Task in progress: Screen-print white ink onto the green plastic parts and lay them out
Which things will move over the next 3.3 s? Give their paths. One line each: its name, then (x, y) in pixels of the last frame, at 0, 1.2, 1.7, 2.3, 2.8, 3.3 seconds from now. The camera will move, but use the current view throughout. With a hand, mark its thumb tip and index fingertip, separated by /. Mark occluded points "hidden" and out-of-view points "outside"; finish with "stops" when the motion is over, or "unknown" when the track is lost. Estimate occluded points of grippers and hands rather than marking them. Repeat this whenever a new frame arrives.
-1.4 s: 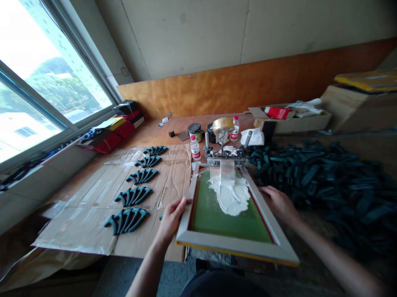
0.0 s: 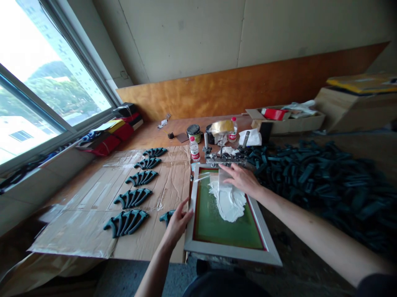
yellow-edged screen printing frame: (228, 214) (234, 148) (234, 148) (226, 212) stops
ink-covered squeegee: (226, 177) hidden hidden (225, 180) (238, 211) (226, 182)
green plastic handle: hidden (263, 184) (231, 204) hidden hidden hidden
left hand: (192, 207)/(190, 198) (160, 233)/(161, 228) (175, 173)/(181, 172) (195, 213)/(192, 204) (194, 214)/(192, 206) (194, 210)/(190, 201)
right hand: (227, 178)/(222, 165) (266, 192)/(269, 189) (245, 208)/(231, 202) (239, 182)/(237, 171) (241, 212)/(238, 217) (228, 188)/(222, 178)

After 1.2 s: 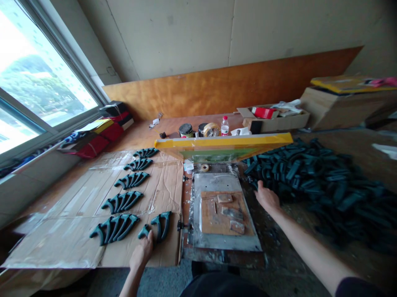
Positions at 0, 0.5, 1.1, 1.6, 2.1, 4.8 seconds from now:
yellow-edged screen printing frame: (223, 148) (223, 148) (218, 213) (216, 212) (218, 214) (213, 212)
ink-covered squeegee: hidden hidden (217, 180) (230, 211) (218, 182) (225, 211)
green plastic handle: (253, 183) (222, 204) hidden hidden hidden (138, 239)
left hand: (152, 237)/(153, 232) (164, 176)/(171, 173) (187, 215)/(184, 206) (186, 216)/(184, 208) (186, 213)/(182, 202) (185, 216)/(183, 208)
right hand: (257, 189)/(259, 186) (236, 207)/(223, 202) (230, 181)/(229, 170) (232, 212)/(229, 217) (219, 188)/(213, 178) (230, 210)/(228, 215)

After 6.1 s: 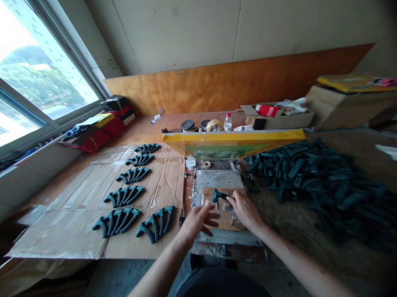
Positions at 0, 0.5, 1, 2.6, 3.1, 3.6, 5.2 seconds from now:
yellow-edged screen printing frame: (231, 143) (231, 143) (231, 143) (231, 143) (231, 143) (227, 197) (234, 150)
bunch of green plastic handles: (163, 221) (163, 221) (156, 223) (164, 147) (167, 148) stops
green plastic handle: (221, 196) (129, 253) (137, 235) hidden hidden hidden hidden
green plastic handle: hidden hidden (265, 185) hidden (217, 198) hidden (227, 202)
left hand: (211, 198)/(216, 206) (137, 241)/(145, 249) (153, 232)/(146, 230) (173, 150)/(168, 147) (171, 145)/(173, 143) (177, 179)/(187, 182) (171, 153)/(183, 156)

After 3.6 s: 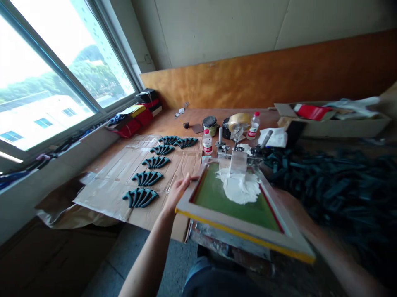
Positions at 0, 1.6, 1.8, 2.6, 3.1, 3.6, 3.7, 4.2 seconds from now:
yellow-edged screen printing frame: (237, 202) (250, 159) (251, 148) (251, 148) (251, 148) (233, 205) (231, 210) (228, 209)
ink-covered squeegee: (238, 163) (238, 163) (238, 163) (238, 163) (238, 163) (238, 163) (238, 163) (237, 214)
green plastic handle: hidden (239, 206) (237, 203) (205, 201) (183, 200) stops
left hand: (191, 174)/(200, 178) (188, 150)/(199, 154) (197, 161)/(205, 164) unknown
right hand: (264, 193)/(259, 186) (256, 186)/(261, 189) (244, 206)/(246, 206) (310, 201)/(298, 196) (243, 211)/(239, 205) (265, 194)/(261, 189) (251, 183)/(253, 172) (244, 214)/(241, 218)

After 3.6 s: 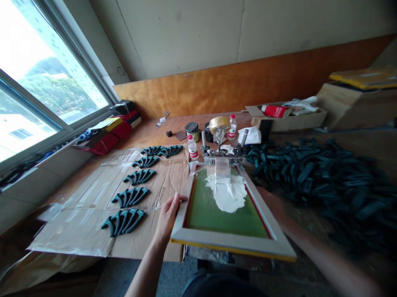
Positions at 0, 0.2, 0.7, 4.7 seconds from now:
ink-covered squeegee: (223, 170) (223, 170) (228, 214) (224, 165)
left hand: (180, 195)/(187, 196) (191, 211)/(187, 202) (191, 213)/(189, 205) (182, 189)/(188, 189)
right hand: (251, 189)/(248, 185) (238, 180)/(238, 170) (237, 213)/(235, 218) (253, 178)/(249, 172)

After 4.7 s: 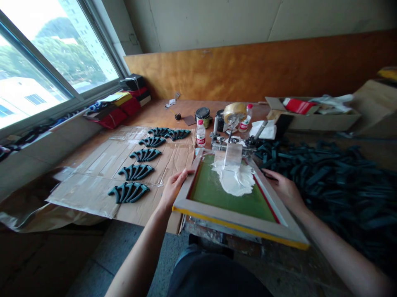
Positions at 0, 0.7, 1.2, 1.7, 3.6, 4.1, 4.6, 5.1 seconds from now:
yellow-edged screen printing frame: (234, 191) (223, 198) (224, 199) (255, 144) (231, 196) (224, 198) (223, 198) (239, 178)
ink-covered squeegee: (233, 156) (233, 203) (234, 187) hidden (233, 158) (230, 186) (232, 206) (236, 148)
left hand: (189, 172)/(194, 173) (193, 194)/(191, 185) (194, 193)/(190, 184) (184, 136)/(196, 142) (184, 175)/(193, 177) (193, 194)/(191, 187) (192, 194)/(192, 186) (184, 157)/(193, 161)
right hand: (262, 173)/(258, 166) (240, 201)/(233, 204) (234, 193)/(227, 188) (249, 178)/(253, 180) (263, 184)/(258, 179) (232, 190)/(229, 193) (237, 204)/(227, 204) (255, 150)/(255, 141)

